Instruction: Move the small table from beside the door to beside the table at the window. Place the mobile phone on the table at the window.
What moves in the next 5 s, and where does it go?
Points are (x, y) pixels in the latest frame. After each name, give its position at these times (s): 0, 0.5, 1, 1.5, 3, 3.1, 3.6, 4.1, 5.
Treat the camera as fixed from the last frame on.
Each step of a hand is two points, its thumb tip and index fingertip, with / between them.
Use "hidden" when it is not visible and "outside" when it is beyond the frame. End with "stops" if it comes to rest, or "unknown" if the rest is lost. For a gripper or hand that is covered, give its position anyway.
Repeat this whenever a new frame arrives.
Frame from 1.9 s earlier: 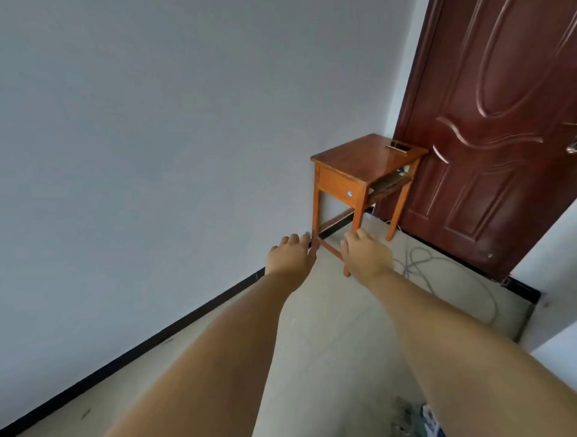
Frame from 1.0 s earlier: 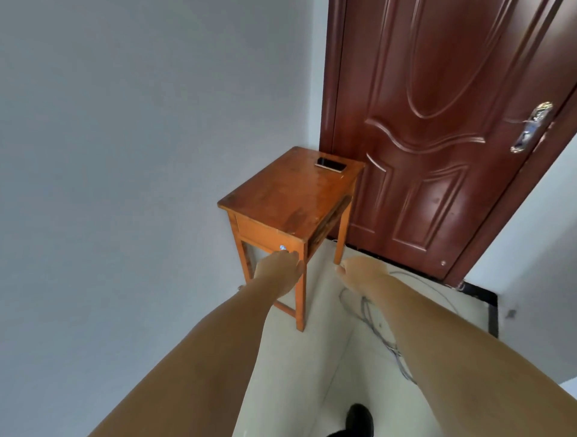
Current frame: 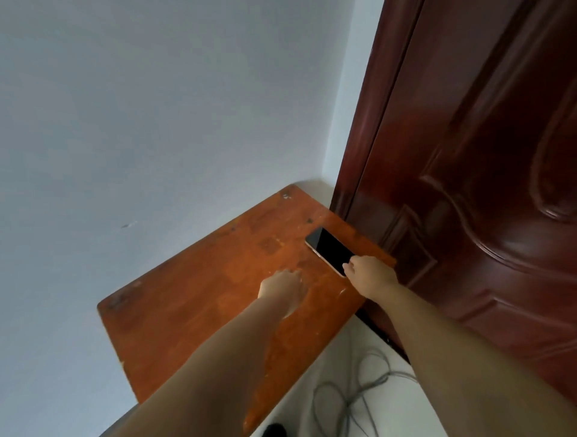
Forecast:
black smartphone: (330, 250) (323, 245) (313, 237) (147, 264) hidden hidden hidden hidden hidden
left hand: (305, 277)/(298, 276) (309, 278)/(293, 260) (300, 269)/(288, 259) (89, 339)/(90, 348) unknown
right hand: (347, 259)/(353, 269) (316, 264)/(333, 231) (311, 250)/(324, 221) (156, 290)/(166, 253) unknown

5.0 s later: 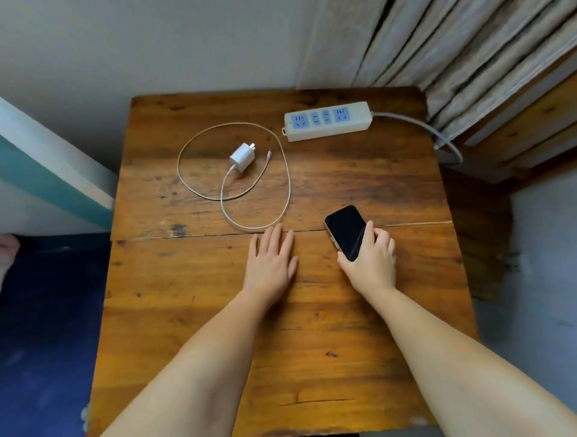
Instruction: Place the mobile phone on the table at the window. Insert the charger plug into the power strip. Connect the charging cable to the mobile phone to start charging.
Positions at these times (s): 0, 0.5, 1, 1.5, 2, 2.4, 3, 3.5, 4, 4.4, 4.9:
black smartphone: (348, 232) (346, 228) (351, 237) (357, 245) (357, 245) (357, 245) (357, 245) (357, 245) (357, 245) (357, 245) (341, 251)
white charger plug: (243, 157) (243, 157) (242, 150) (279, 114) (327, 106) (322, 106) (311, 107) (312, 111) (318, 107) stops
white charging cable: (225, 185) (225, 185) (225, 185) (191, 116) (201, 131) (203, 145) (203, 146) (206, 146) (236, 164) (247, 181) (243, 185)
left hand: (295, 255)/(288, 230) (295, 255)/(289, 228) (205, 199)/(214, 191) (272, 164)/(263, 163) (267, 158)/(272, 161) (275, 154)/(284, 156) (277, 161)/(286, 162) (279, 153)/(291, 154) (335, 166)/(340, 168) (332, 255)/(328, 248) (318, 230)/(344, 237)
right hand: (339, 249)/(372, 219) (338, 223)/(367, 198) (225, 148)/(257, 153) (282, 117)/(277, 128) (325, 117)/(329, 97) (323, 111)/(326, 100) (310, 118)/(321, 110) (312, 119)/(320, 103) (334, 155)/(324, 162) (375, 199)/(366, 198) (365, 207)/(357, 206)

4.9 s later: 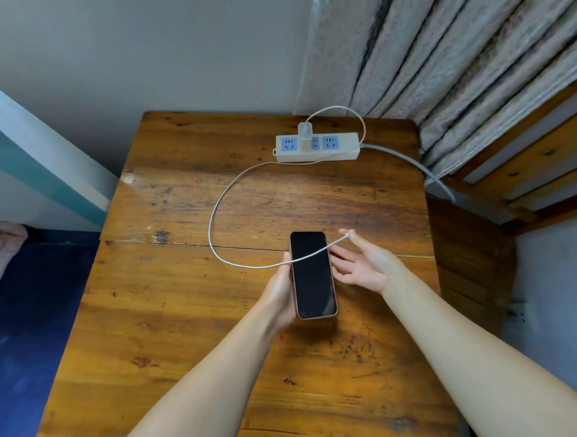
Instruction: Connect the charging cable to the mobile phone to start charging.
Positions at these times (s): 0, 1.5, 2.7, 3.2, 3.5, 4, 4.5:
black smartphone: (313, 275) (231, 177) (259, 188) (257, 197) (260, 203) (257, 214) (259, 223)
white charging cable: (219, 200) (240, 308) (250, 315) (251, 314) (255, 313) (253, 302) (256, 306)
left hand: (291, 251)/(319, 261) (194, 158)/(250, 159) (223, 172)/(256, 168) (199, 165)/(249, 170) (212, 173)/(248, 175) (213, 197)/(221, 198) (217, 201)/(228, 206)
right hand: (340, 233)/(334, 231) (247, 221)/(238, 237) (298, 216)/(283, 203) (299, 221)/(285, 210) (302, 222)/(290, 216) (295, 214)/(285, 213) (297, 215)/(291, 216)

